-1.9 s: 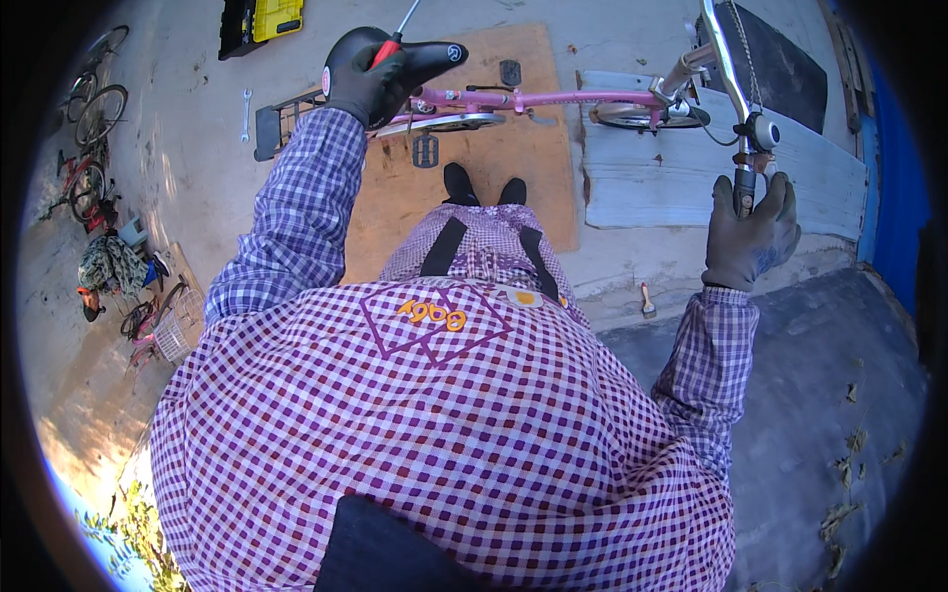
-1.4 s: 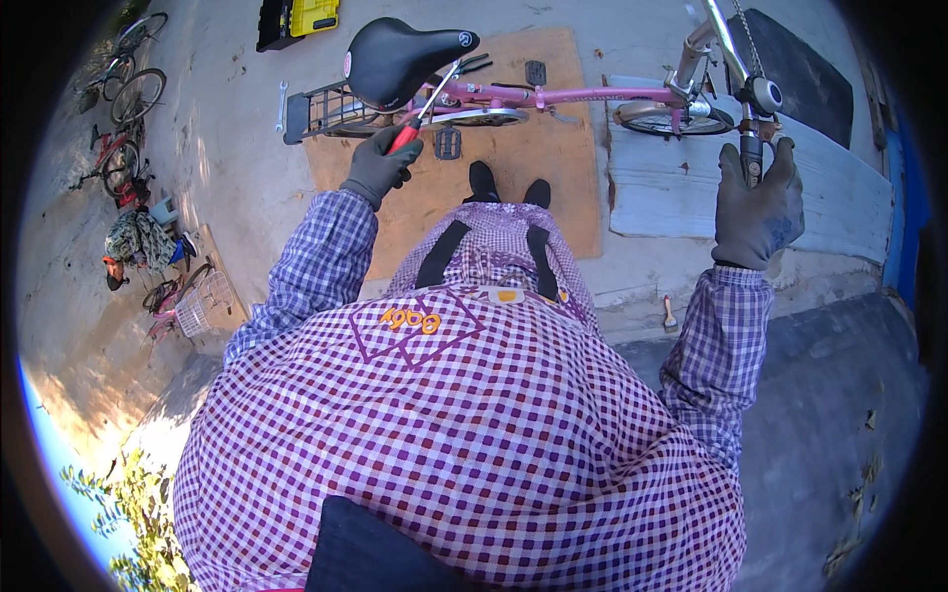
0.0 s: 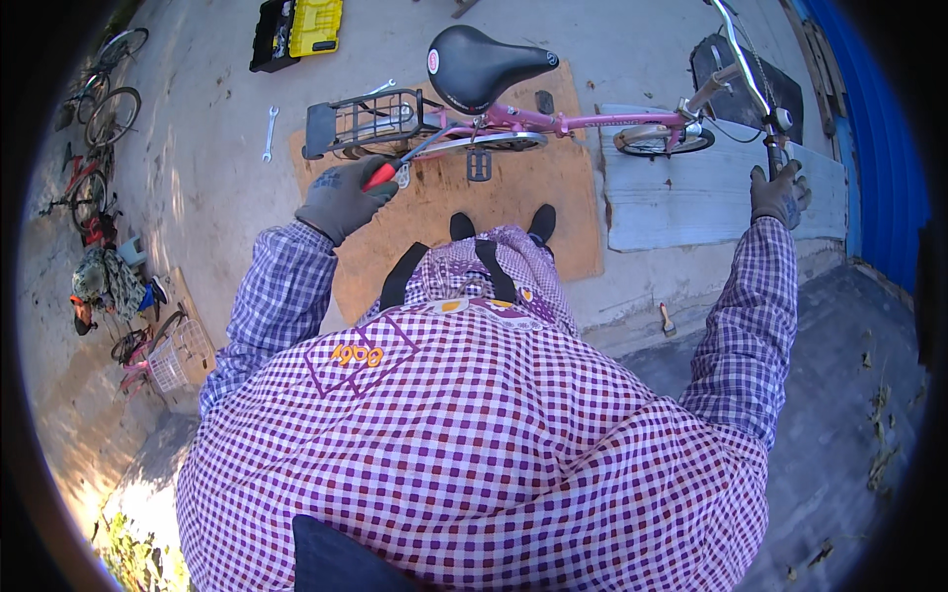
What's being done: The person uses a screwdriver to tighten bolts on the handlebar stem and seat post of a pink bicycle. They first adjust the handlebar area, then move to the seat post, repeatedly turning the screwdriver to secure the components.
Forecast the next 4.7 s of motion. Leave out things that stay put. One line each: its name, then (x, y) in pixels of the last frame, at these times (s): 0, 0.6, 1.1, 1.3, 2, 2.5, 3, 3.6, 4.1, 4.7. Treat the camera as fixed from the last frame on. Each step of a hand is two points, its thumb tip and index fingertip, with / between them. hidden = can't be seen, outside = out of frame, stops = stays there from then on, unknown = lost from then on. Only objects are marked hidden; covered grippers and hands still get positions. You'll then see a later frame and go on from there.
red-handled screwdriver: (397, 164) hidden hidden hidden (393, 207) (405, 270) (382, 284) (363, 266) (412, 262) (389, 254)
pink folding bicycle: (541, 121) (472, 115) (524, 141) (522, 142) (538, 140) (529, 136) (507, 130) (464, 121) stops
left hand: (388, 191)/(378, 169) (634, 301)/(658, 244) (671, 399)/(707, 361) (667, 413)/(707, 373) (400, 226)/(383, 218) (410, 281)/(400, 281) (386, 293)/(378, 294) (368, 278)/(360, 275) (397, 293)/(394, 285) (384, 300)/(377, 299)
right hand: (755, 171)/(793, 161) (737, 155)/(771, 150) (726, 144)/(757, 136) (724, 142)/(755, 135) (716, 135)/(745, 126) (721, 129)/(746, 122) (725, 136)/(756, 125) (555, 217)/(575, 221) (500, 301)/(509, 282) (484, 254)/(484, 230)

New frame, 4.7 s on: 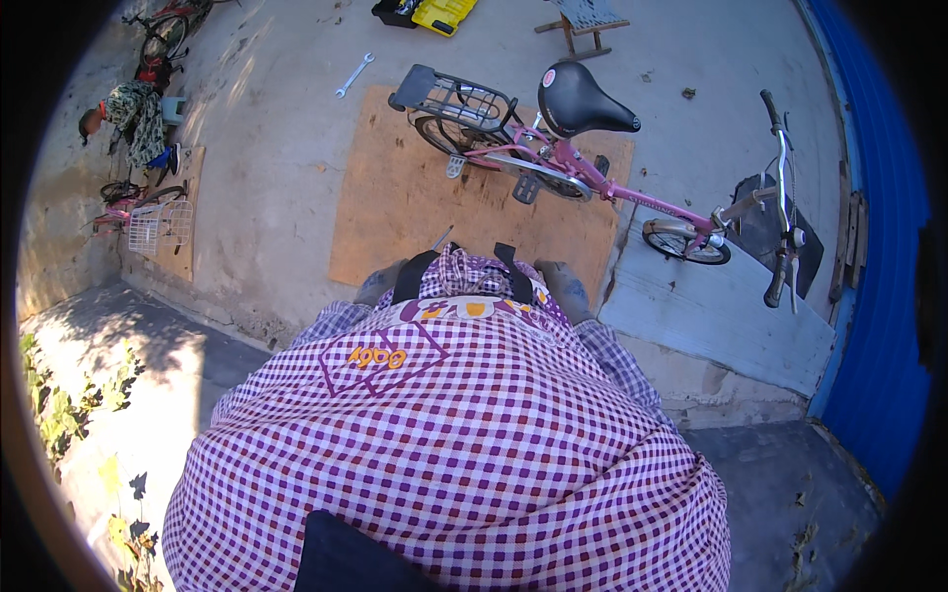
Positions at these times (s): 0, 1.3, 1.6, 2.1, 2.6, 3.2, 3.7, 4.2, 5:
red-handled screwdriver: (441, 240) (540, 215) (548, 230) (535, 223) (522, 207) (499, 139) (538, 48) (558, 59) hidden
pink folding bicycle: (590, 176) (590, 176) (590, 176) (590, 176) (590, 176) (590, 176) (567, 136) (550, 119) (552, 141)
left hand: (416, 276)/(406, 273) (489, 240)/(482, 226) (435, 194)/(413, 199) (441, 166)/(415, 169) (462, 149)/(434, 147) (513, 142)/(503, 150) (539, 69)/(549, 60) (534, 61)/(551, 44) (582, 114)/(620, 113)
right hand: (528, 283)/(537, 264) (538, 223)/(529, 230) (544, 235)/(539, 239) (531, 227)/(526, 230) (517, 220)/(514, 217) (469, 165)/(507, 149) (441, 180)/(459, 173) (420, 208)/(430, 203) (438, 226)/(446, 223)

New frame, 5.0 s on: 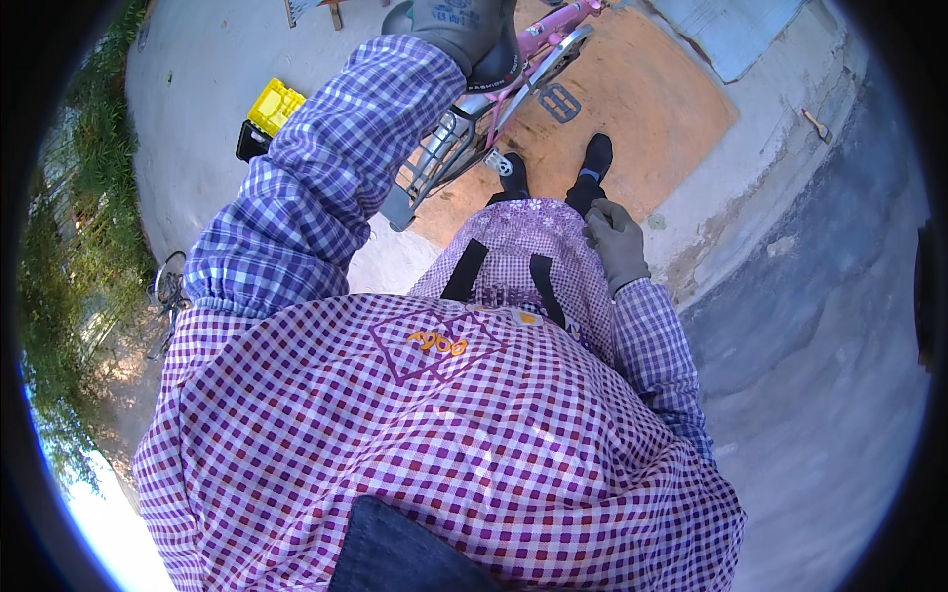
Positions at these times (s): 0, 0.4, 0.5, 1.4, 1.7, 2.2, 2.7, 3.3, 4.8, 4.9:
pink folding bicycle: (533, 38) (540, 41) (535, 41) (557, 22) (587, 16) (619, 8) (622, 11) (622, 3) stops
left hand: outside outside (472, 1)/outside outside outside outside outside outside outside outside
right hand: (588, 214)/(591, 203) (554, 216)/(556, 209) (555, 211)/(558, 204) (505, 76)/(510, 70) (515, 61)/(518, 65) (517, 45)/(529, 65) (519, 41)/(527, 59) (519, 31)/(530, 53) (549, 59)/(553, 57) (560, 59)/(565, 55)

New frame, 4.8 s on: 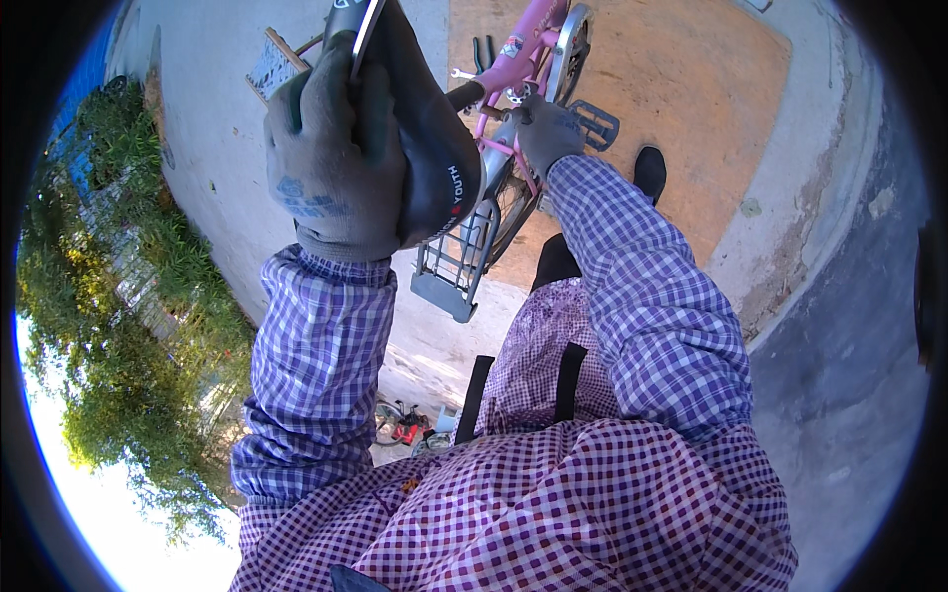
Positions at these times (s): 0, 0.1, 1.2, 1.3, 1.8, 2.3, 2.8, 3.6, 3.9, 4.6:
red-handled screwdriver: (361, 46) (362, 51) (439, 41) (447, 45) (484, 48) (514, 18) (513, 46) (581, 22) (615, 15) (678, 10)
pink folding bicycle: (511, 65) (511, 65) (535, 59) (535, 61) (556, 47) (570, 25) (563, 41) (626, 13) (638, 57) (688, 22)
left hand: (380, 78)/(352, 46) (385, 75)/(357, 42) (434, 83)/(408, 37) (446, 93)/(422, 40) (478, 94)/(450, 42) (507, 68)/(479, 14) (512, 116)/(490, 63) (595, 22)/outside (631, 7)/outside (682, 47)/(680, 17)
right hand: (518, 114)/(524, 107) (525, 111)/(531, 102) (555, 43)/(563, 57) (558, 46)/(567, 59) (564, 44)/(556, 60) (567, 38)/(564, 45) (562, 66)/(556, 73) (577, 61)/(581, 69) (588, 59)/(594, 68) (639, 36)/(645, 50)

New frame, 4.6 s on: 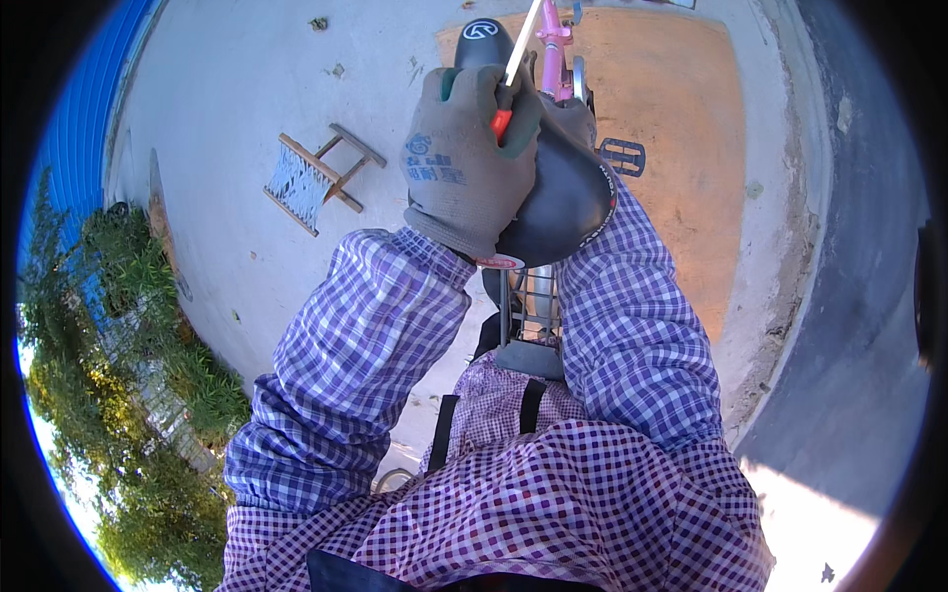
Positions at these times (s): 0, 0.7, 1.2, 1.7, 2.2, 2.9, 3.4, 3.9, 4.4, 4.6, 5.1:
red-handled screwdriver: (507, 92) (516, 112) (612, 37) (696, 21) (726, 71) (710, 62) (696, 50) (713, 66) (693, 59) (678, 46) (694, 54)
pink folding bicycle: (554, 81) (577, 88) (605, 64) (603, 55) (635, 123) (622, 99) (618, 86) (624, 118) (612, 86) (601, 71) (606, 70)
left hand: (526, 124)/(510, 98) (528, 135)/(525, 111) outside outside (779, 20)/(764, 23) (774, 28)/(761, 25) (762, 16)/(747, 12) (772, 19)/(759, 20) (762, 7)/(745, 7) (759, 1)/outside (779, 18)/(762, 13)
right hand: (535, 111)/(548, 120) (549, 110)/(562, 117) (561, 91)/(573, 101) (537, 71)/(550, 81) (531, 80)/(549, 84) (523, 83)/(538, 90) (524, 91)/(536, 90) (524, 99)/(536, 99) (551, 81)/(537, 100) (545, 75)/(535, 97) (541, 69)/(523, 94)

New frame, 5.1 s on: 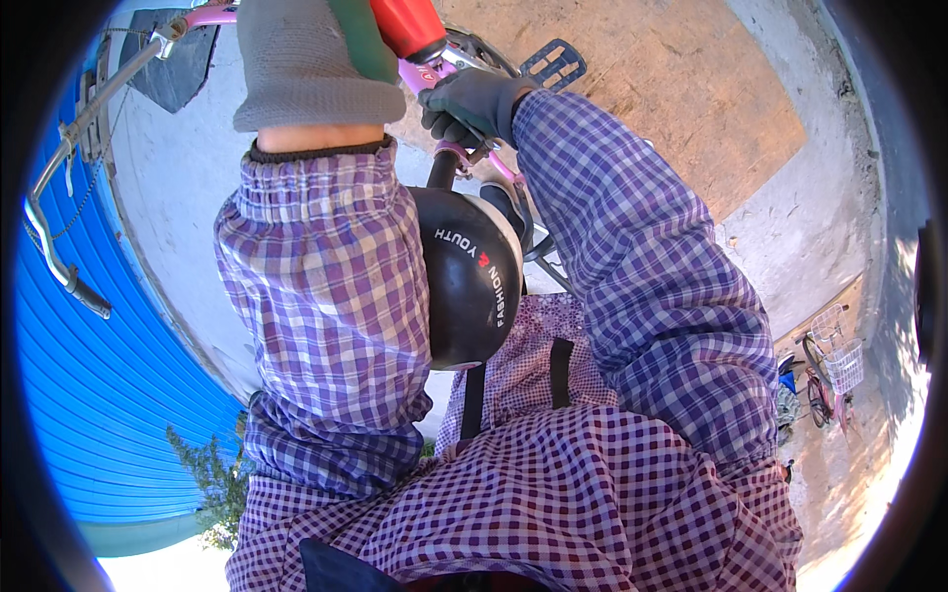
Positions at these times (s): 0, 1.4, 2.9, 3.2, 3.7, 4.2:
red-handled screwdriver: (410, 27) outside outside outside outside (548, 31)
pink folding bicycle: (425, 78) (486, 68) (479, 86) (475, 87) (467, 81) (575, 144)
right hand: (412, 97)/(425, 124) (429, 120)/(444, 120) (544, 122)/(562, 108) (541, 123)/(557, 110) (515, 96)/(538, 105) (558, 84)/(556, 100)

